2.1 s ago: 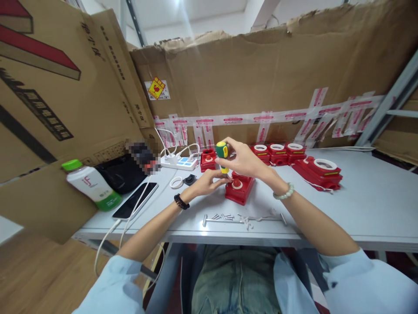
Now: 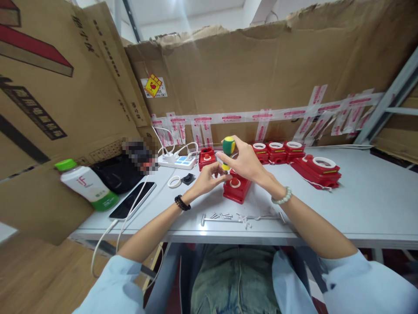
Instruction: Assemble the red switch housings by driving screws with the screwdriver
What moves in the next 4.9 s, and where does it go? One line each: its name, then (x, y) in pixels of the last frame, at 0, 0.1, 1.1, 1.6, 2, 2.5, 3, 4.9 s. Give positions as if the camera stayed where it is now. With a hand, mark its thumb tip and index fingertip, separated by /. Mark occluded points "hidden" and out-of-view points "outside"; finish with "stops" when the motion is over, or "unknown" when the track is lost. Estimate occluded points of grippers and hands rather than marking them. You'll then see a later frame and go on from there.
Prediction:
green and yellow screwdriver: (227, 154) (228, 153) (249, 144) (272, 141) (260, 153) (265, 165) (277, 155) (274, 155)
red housing cover: (237, 184) (237, 184) (237, 184) (244, 178) (235, 179) (237, 164) (251, 146) (250, 152)
white plastic ring: hidden hidden (242, 168) (242, 169) (235, 171) (236, 158) (251, 137) (246, 144)
small black square part: hidden hidden hidden hidden hidden hidden (234, 177) (188, 179)
left hand: (232, 176)/(225, 174) (232, 179)/(226, 173) (229, 212)/(226, 212) (250, 193)/(240, 163) (229, 196)/(236, 164) (237, 180)/(231, 148) (240, 179)/(236, 173) (187, 181)/(182, 176)
right hand: (218, 153)/(224, 150) (218, 153)/(226, 151) (237, 140)/(243, 134) (259, 137)/(265, 140) (246, 155)/(252, 157) (244, 152)/(255, 158) (261, 138)/(271, 144) (256, 142)/(265, 150)

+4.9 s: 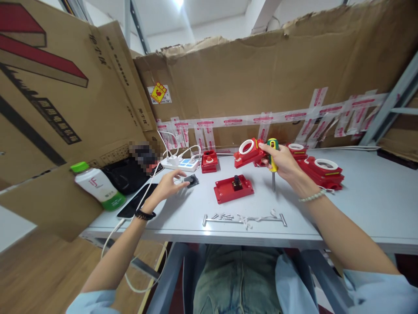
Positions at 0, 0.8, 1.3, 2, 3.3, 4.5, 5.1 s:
green and yellow screwdriver: (274, 157) (265, 155) (265, 176) (249, 165) (250, 164) stops
red housing cover: (250, 154) (244, 153) (247, 161) (235, 162) (238, 161) (243, 150) (239, 155)
white plastic ring: (246, 147) (237, 154) (239, 162) (225, 165) (229, 160) hidden (176, 180)
left hand: (191, 183)/(186, 178) (240, 160)/(237, 145) (237, 172)/(244, 156) (226, 153)/(230, 172) (225, 150)/(231, 154) (187, 174)/(186, 167) (230, 172)/(226, 149)
right hand: (257, 144)/(265, 152) (247, 152)/(252, 158) (249, 147)/(253, 164) (238, 176)/(236, 149) (239, 175)/(239, 148) (237, 169)/(244, 143) (240, 167)/(242, 168)

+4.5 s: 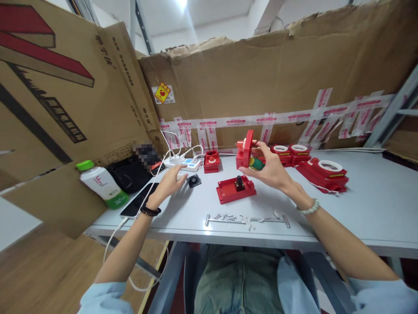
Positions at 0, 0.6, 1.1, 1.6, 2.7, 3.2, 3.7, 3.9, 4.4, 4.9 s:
green and yellow screwdriver: (257, 163) (256, 165) (263, 160) (269, 156) (274, 153) (274, 153) (271, 149) (264, 149) (263, 164) (265, 148)
red housing cover: (246, 151) (245, 155) (244, 170) (245, 159) (238, 179) (230, 160) (225, 159) stops
red housing base plate: (236, 189) (236, 189) (236, 189) (236, 189) (239, 189) (231, 168) (227, 166) (223, 167) stops
red housing with white ring: (264, 152) (264, 152) (264, 152) (264, 152) (264, 152) (264, 152) (264, 157) (263, 158) (253, 173) (236, 188)
left hand: (189, 174)/(188, 166) (232, 173)/(228, 150) (228, 182)/(230, 160) (235, 153)/(226, 147) (230, 193)/(235, 170) (236, 166)/(226, 156) (233, 167)/(228, 151) (227, 174)/(224, 159) (231, 180)/(231, 167) (245, 197)/(245, 174)
right hand: (240, 169)/(247, 143) (242, 168)/(245, 168) (250, 167)/(249, 159) (248, 158)/(251, 155) (255, 153)/(258, 152) (257, 153)/(259, 151) (265, 152)/(269, 149) (259, 153)/(265, 150) (262, 172)/(260, 160) (250, 145)/(255, 151)

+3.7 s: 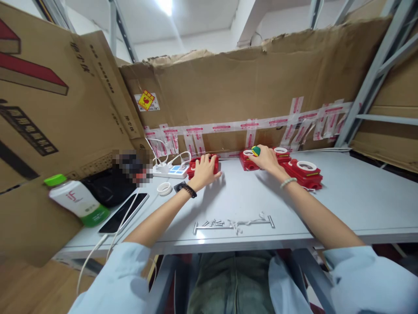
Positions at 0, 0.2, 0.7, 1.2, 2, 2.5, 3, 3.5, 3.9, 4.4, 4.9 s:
green and yellow screwdriver: (255, 152) (250, 152) (249, 167) (247, 152) (243, 164) (241, 164) (233, 163) (236, 164) (237, 162) stops
red housing with white ring: (250, 160) (249, 161) (239, 176) (224, 192) (225, 192) (224, 192) (224, 193) (223, 196) stops
left hand: (221, 171)/(215, 156) (215, 179)/(211, 164) (219, 184)/(218, 171) (232, 200)/(231, 177) (232, 200)/(231, 178) (232, 200)/(231, 178) (232, 200)/(231, 178) (240, 184)/(240, 186) (242, 184)/(243, 181) (245, 185)/(241, 181) (244, 183)/(239, 184)
right hand: (250, 155)/(254, 153) (245, 156)/(251, 153) (248, 175)/(245, 163) (233, 150)/(239, 155) (234, 151)/(238, 150) (233, 156)/(241, 149) (224, 154)/(230, 155) (228, 161)/(229, 157) (231, 161)/(231, 156) (228, 160)/(230, 154) (228, 159)/(231, 151)

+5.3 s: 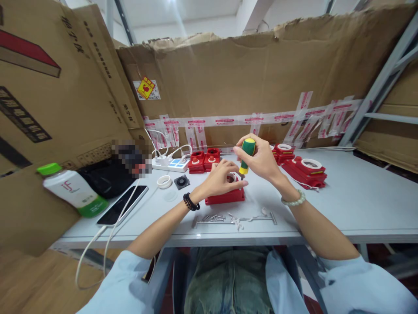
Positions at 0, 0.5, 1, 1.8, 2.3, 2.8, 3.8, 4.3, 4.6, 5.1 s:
green and yellow screwdriver: (246, 157) (254, 152) (251, 161) (252, 185) (246, 180) (238, 191) (275, 166) (247, 151) (244, 151) (240, 151)
red housing with white ring: (225, 193) (225, 193) (226, 188) (224, 187) (211, 174) (207, 172) (224, 186) (226, 191) stops
metal pins joined by white cord: hidden hidden hidden hidden (227, 194) (227, 193) (260, 217) stops
left hand: (247, 184)/(241, 179) (244, 185)/(239, 184) (224, 215)/(223, 218) (228, 200)/(231, 175) (217, 185)/(218, 162) (212, 181)/(211, 159) (228, 198)/(231, 173) (239, 199)/(239, 174) stops
right hand: (234, 149)/(239, 147) (244, 137)/(250, 139) (239, 164)/(241, 165) (247, 195)/(252, 199) (243, 190)/(243, 190) (240, 198)/(240, 196) (261, 148)/(265, 151) (244, 124)/(248, 137) (240, 129)/(244, 139) (231, 145)/(235, 140)

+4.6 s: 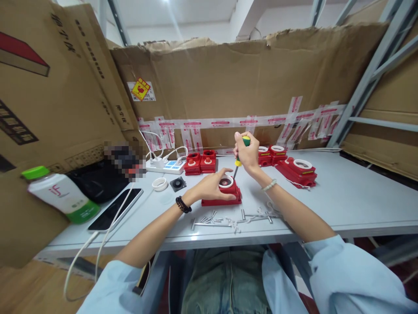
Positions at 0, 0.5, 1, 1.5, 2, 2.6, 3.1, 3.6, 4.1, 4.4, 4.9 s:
green and yellow screwdriver: (240, 153) (236, 152) (235, 153) (237, 153) (238, 153) (235, 152) (237, 152) (236, 151) (234, 150) (239, 147) (256, 136)
left hand: (236, 200)/(233, 172) (236, 200)/(234, 172) (237, 174)/(236, 172) (241, 171)/(237, 167) (241, 172)/(236, 171) (240, 171)/(235, 169) (240, 171)/(234, 171) (239, 170)/(235, 167) (236, 172)/(235, 172) (236, 174)/(234, 175) (231, 189)/(232, 191)
right hand: (236, 131)/(240, 141) (227, 146)/(231, 142) (230, 151)/(227, 141) (227, 147)/(230, 143) (227, 147)/(230, 142) (226, 148)/(230, 146) (225, 148)/(231, 149) (226, 146)/(234, 147) (226, 147)/(236, 148) (230, 141)/(238, 142) (250, 124)/(252, 123)

